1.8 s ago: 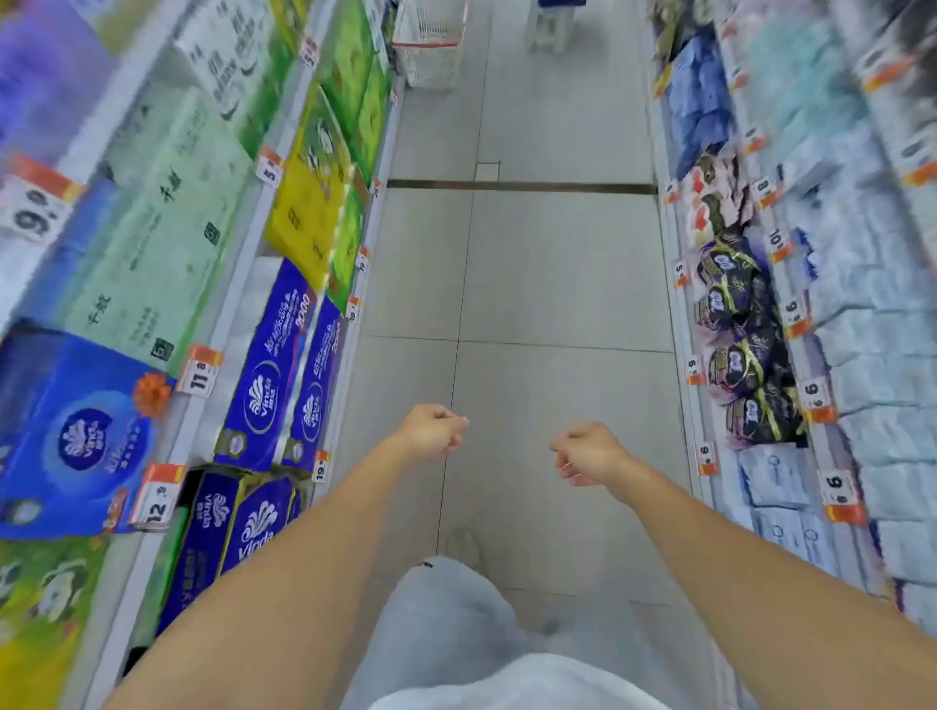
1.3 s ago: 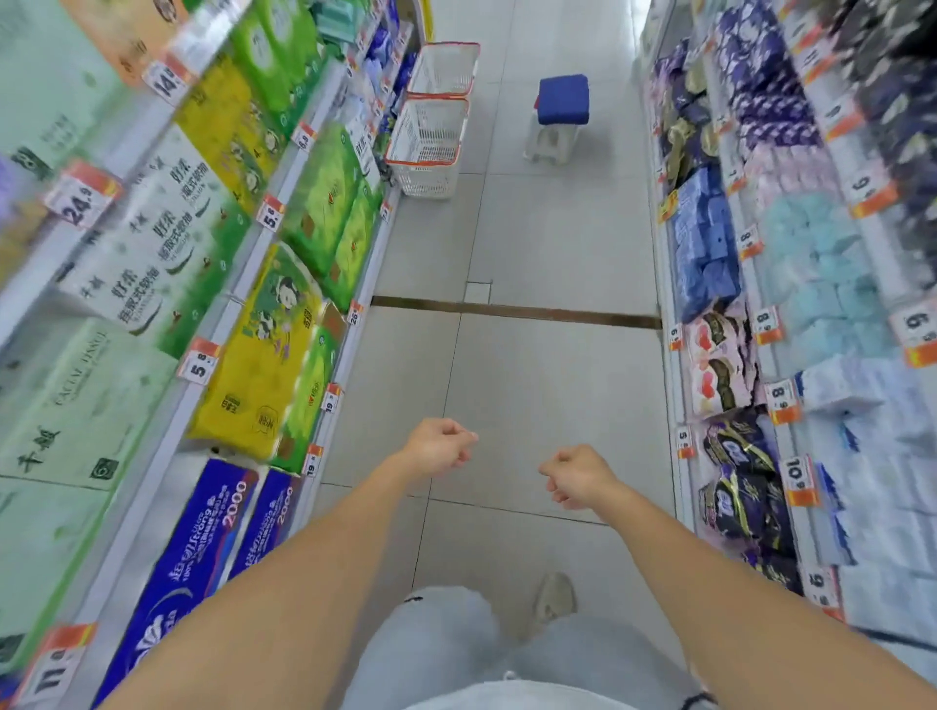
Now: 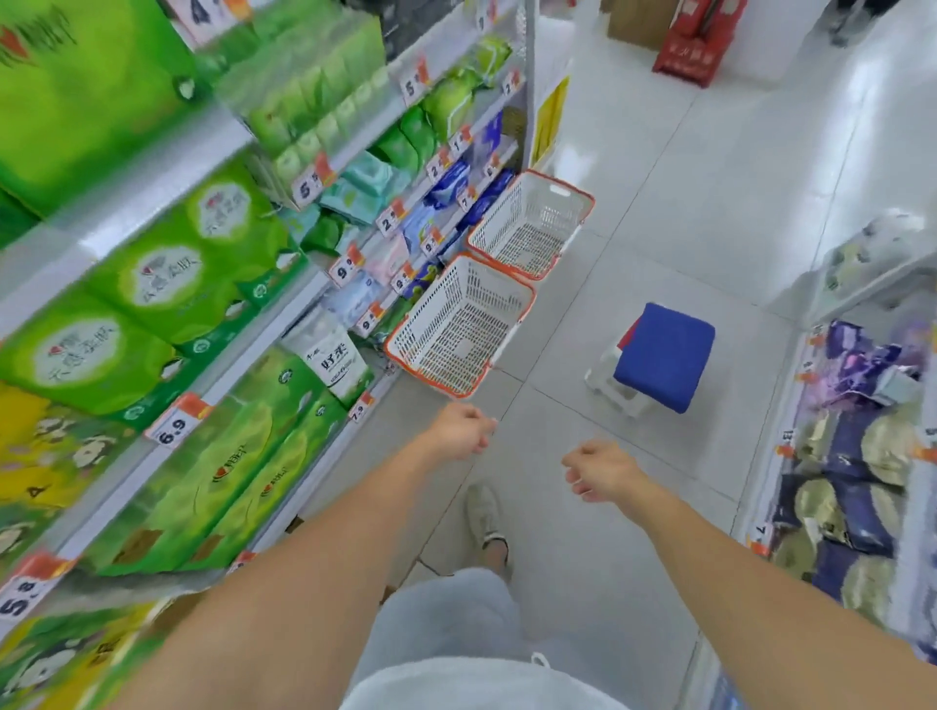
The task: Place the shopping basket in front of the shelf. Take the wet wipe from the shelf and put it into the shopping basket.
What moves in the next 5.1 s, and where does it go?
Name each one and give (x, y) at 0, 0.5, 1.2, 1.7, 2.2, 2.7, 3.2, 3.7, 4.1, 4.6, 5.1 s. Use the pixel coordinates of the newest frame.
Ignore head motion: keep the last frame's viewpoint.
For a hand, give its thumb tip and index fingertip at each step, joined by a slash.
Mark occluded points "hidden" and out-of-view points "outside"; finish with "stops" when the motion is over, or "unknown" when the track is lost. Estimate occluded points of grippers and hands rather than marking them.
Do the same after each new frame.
flat teal wet wipe pack: hidden hidden (358, 199) (358, 199) (358, 199) (358, 199) (341, 191) (342, 180) (439, 252) (454, 254) (520, 267)
small teal wipe pack with lid: hidden hidden (375, 171) (375, 171) (375, 171) (375, 171) (374, 172) (398, 158) (483, 201) (506, 206) (540, 221)
left hand: (495, 416)/(488, 426) (506, 228)/(507, 239) (458, 178)/(463, 186) (436, 226)/(440, 228) (434, 225)/(434, 228) (419, 209)/(409, 216) (365, 193)/(352, 204) (367, 176)/(352, 179) (457, 230)/(454, 226) (477, 232)/(471, 228) (514, 236)/(501, 236)
right hand: (571, 464)/(580, 468) (559, 235)/(560, 243) (489, 172)/(493, 178) (444, 211)/(440, 213) (450, 220)/(448, 221) (459, 193)/(452, 194) (373, 178)/(361, 157) (396, 174)/(385, 151) (484, 206)/(464, 194) (502, 205)/(486, 203) (528, 206)/(528, 207)

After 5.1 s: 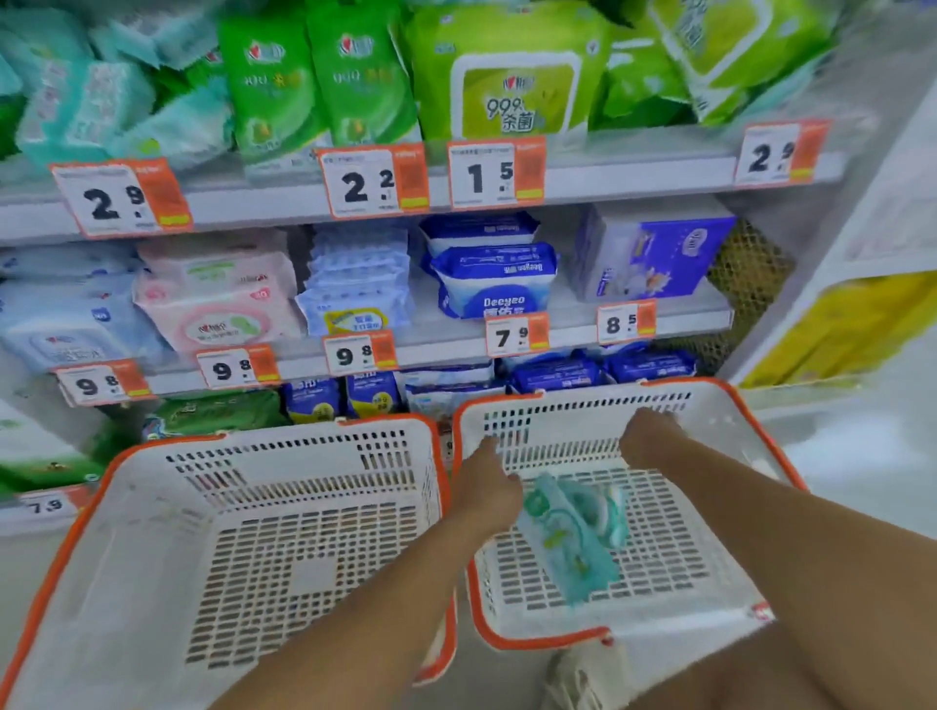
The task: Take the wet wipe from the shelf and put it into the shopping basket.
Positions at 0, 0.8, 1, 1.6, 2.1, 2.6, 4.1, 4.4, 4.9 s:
small green wet wipe pack: outside outside outside outside (264, 412) (320, 499) (133, 593) stops
small teal wipe pack with lid: (183, 124) (158, 138) (155, 145) (149, 188) (416, 409) hidden hidden hidden hidden
small teal wipe pack with lid: (80, 110) (80, 110) (80, 110) (80, 110) (80, 110) (80, 110) outside (89, 381) (321, 390)
flat teal wet wipe pack: (161, 29) (161, 29) (161, 29) (161, 29) (161, 29) hidden outside (265, 288) (455, 335)
left hand: (522, 481)/(506, 455) outside (39, 161)/outside outside/(26, 213) (282, 436)/(268, 397) (297, 497)/(261, 481) outside (114, 365)/(155, 358) (297, 374)/(333, 378)
right hand: (623, 446)/(624, 449) (158, 151)/(182, 123) (169, 200)/(174, 136) (161, 138)/(84, 186) (430, 428)/(420, 416) (409, 465)/(425, 465) outside (322, 287)/(313, 268) (484, 329)/(472, 320)

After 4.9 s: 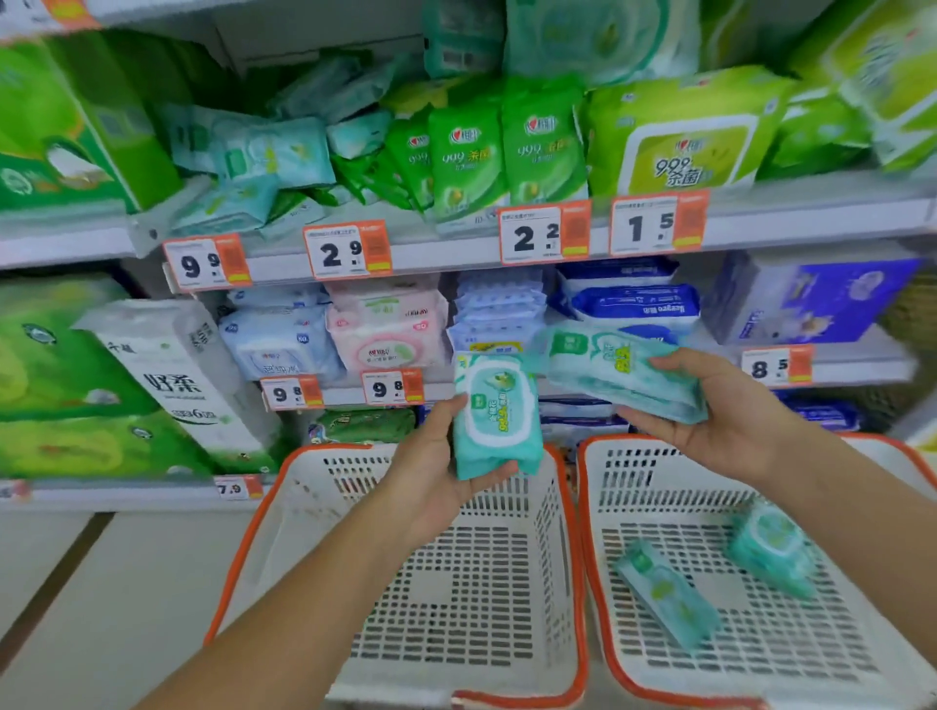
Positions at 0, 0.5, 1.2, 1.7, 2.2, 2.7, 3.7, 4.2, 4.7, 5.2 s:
small teal wipe pack with lid: (496, 413) (737, 547) hidden hidden hidden hidden hidden hidden hidden hidden
flat teal wet wipe pack: (618, 372) (767, 536) hidden hidden hidden hidden hidden hidden hidden hidden
bunch of small green wipe packs: (467, 164) (467, 164) (467, 162) (444, 133) (359, 144) (332, 349) (395, 485) (335, 459) (337, 438) (504, 575)
small green wet wipe pack: (543, 146) (543, 146) (543, 146) (536, 142) (521, 123) (492, 171) (427, 353) (487, 656) stops
left hand: (474, 398)/(499, 403) (621, 375)/(609, 366) (523, 155)/(424, 133) (476, 161)/(441, 126) (328, 109)/(384, 121) (316, 321)/(353, 321) (374, 445)/(381, 418) (298, 401)/(321, 402) (280, 398)/(313, 401) (309, 424)/(282, 422)
right hand: (645, 368)/(629, 358) (777, 442)/(790, 439) (587, 175)/(606, 68) (521, 146)/(525, 84) (537, 56)/(575, 44) (481, 113)/(518, 109) (433, 316)/(442, 314) (363, 487)/(359, 463) (362, 431)/(359, 427) (463, 460)/(485, 454)

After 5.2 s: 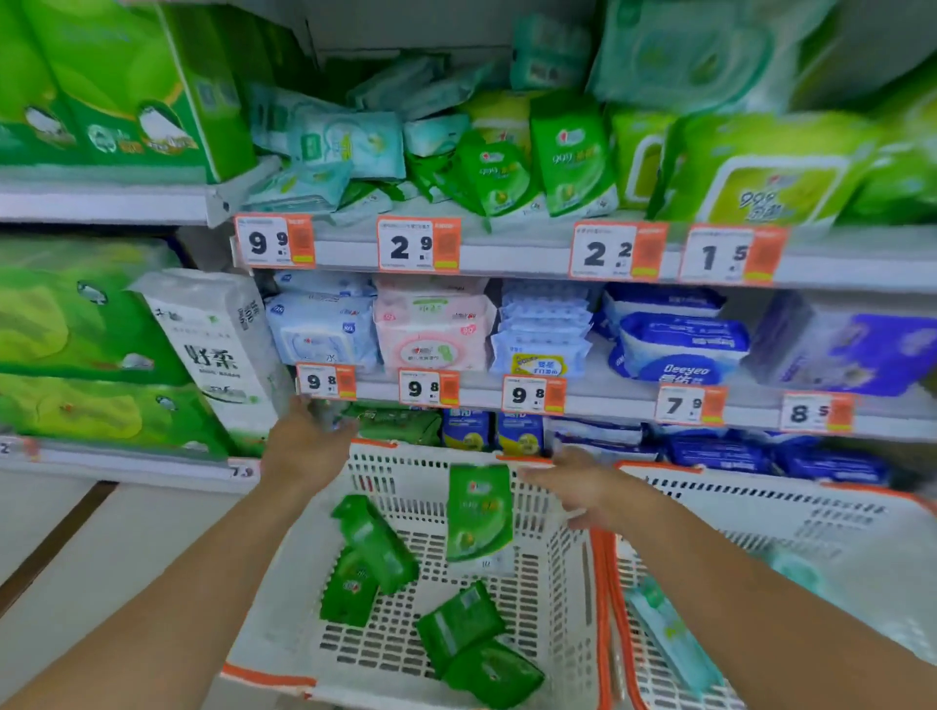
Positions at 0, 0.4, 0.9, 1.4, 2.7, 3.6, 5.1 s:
large lime-green wipe pack: (769, 173) (769, 173) (746, 140) (553, 143) (527, 496) hidden hidden
large teal wipe pack: (703, 56) (703, 56) (703, 56) (704, 59) (786, 555) (879, 603) hidden
large lime-green wipe pack: outside outside outside outside outside outside (663, 137)
left hand: (357, 413)/(327, 408) (720, 190)/(656, 134) (750, 156)/(692, 103) (527, 100)/(541, 110) (494, 471)/(503, 470) (639, 311)/(650, 309) (681, 60)/(691, 83)
right hand: (509, 468)/(528, 465) (812, 179)/outside (796, 156)/(825, 121) (708, 52)/(758, 57) (809, 543)/(839, 528) (696, 324)/(707, 298) (895, 99)/(921, 135)

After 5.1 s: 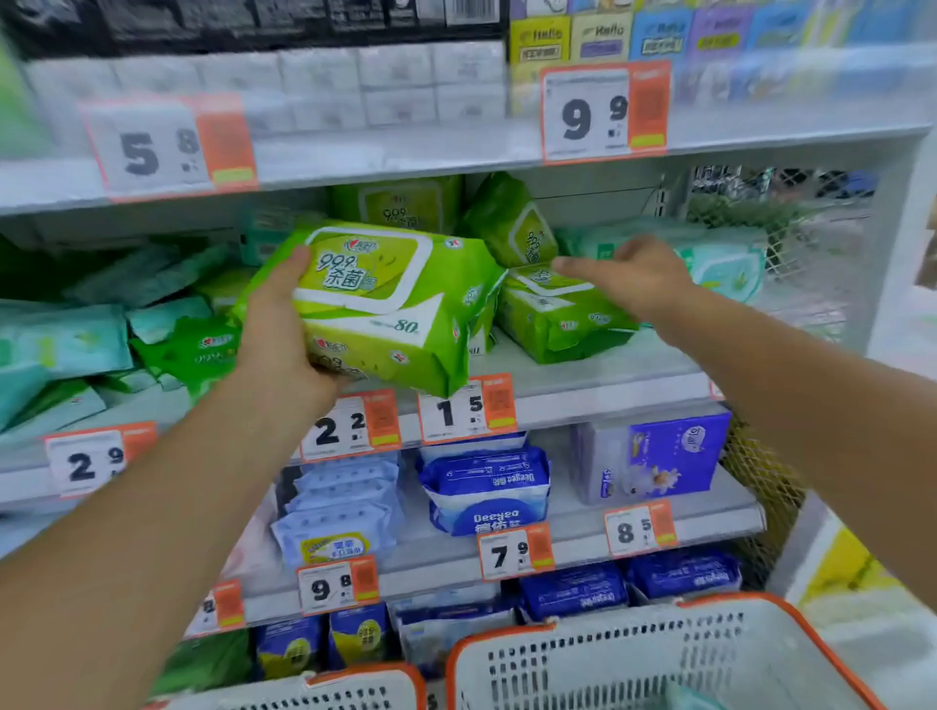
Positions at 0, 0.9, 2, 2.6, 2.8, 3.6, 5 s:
large lime-green wipe pack: (373, 303) (267, 434) outside stops
large lime-green wipe pack: (568, 310) (515, 332) outside stops
bunch of flat teal wipe packs: (61, 340) (61, 340) (61, 340) (32, 343) (12, 349) (56, 323) outside
small green wet wipe pack: hidden hidden (60, 405) (60, 405) (60, 405) (70, 393) outside
left hand: (322, 249)/(359, 262) (140, 392)/(169, 423) (18, 572)/(7, 551) (66, 419)/(5, 389) (24, 410)/outside (43, 423)/outside outside
right hand: (544, 258)/(593, 277) (489, 458)/(568, 325) (152, 656)/(156, 631) (46, 390)/(52, 336) (35, 400)/(42, 361) (65, 352)/(62, 347) outside

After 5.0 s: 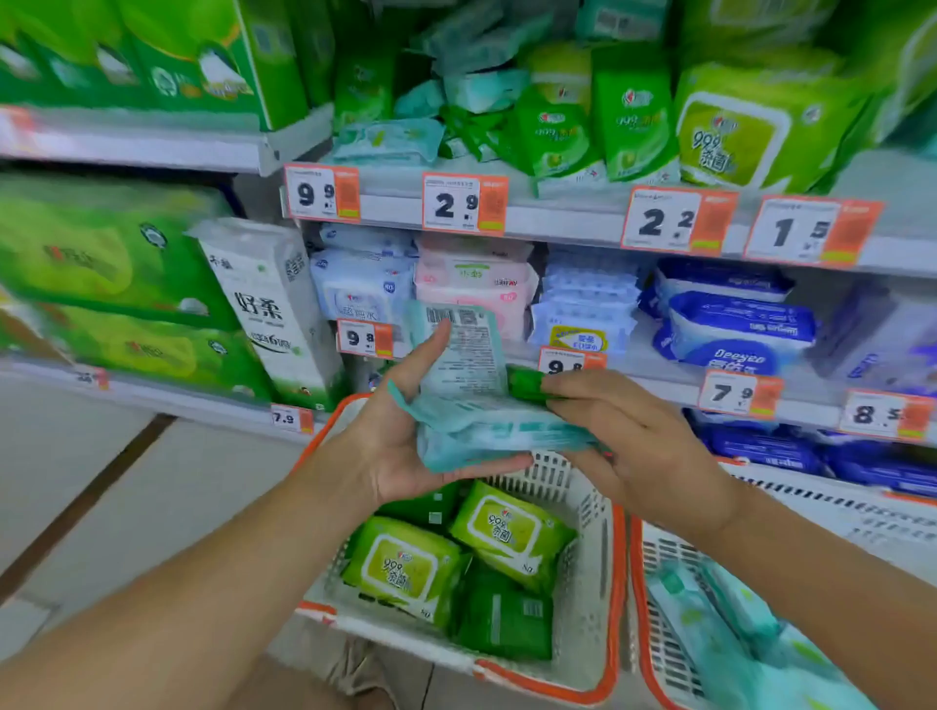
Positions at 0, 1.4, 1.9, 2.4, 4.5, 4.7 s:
bunch of flat teal wipe packs: (476, 403) (600, 448) (588, 431) (758, 605) hidden hidden
small green wet wipe pack: (530, 386) (658, 477) (600, 459) (548, 443) hidden hidden
large lime-green wipe pack: (761, 129) (761, 129) (761, 129) (761, 129) (740, 152) (757, 150)
small green wet wipe pack: (556, 143) (556, 143) (556, 143) hidden (588, 126) (596, 117)
left hand: (464, 336)/(531, 380) (605, 465)/(606, 454) (587, 431)/(607, 433) (518, 458)/(539, 419) (656, 114)/(561, 134) (684, 97)/(581, 113)
right hand: (552, 423)/(547, 389) (649, 397)/(628, 403) (621, 432)/(586, 435) (716, 471)/(719, 476) (738, 144)/(800, 97) (762, 120)/(803, 96)

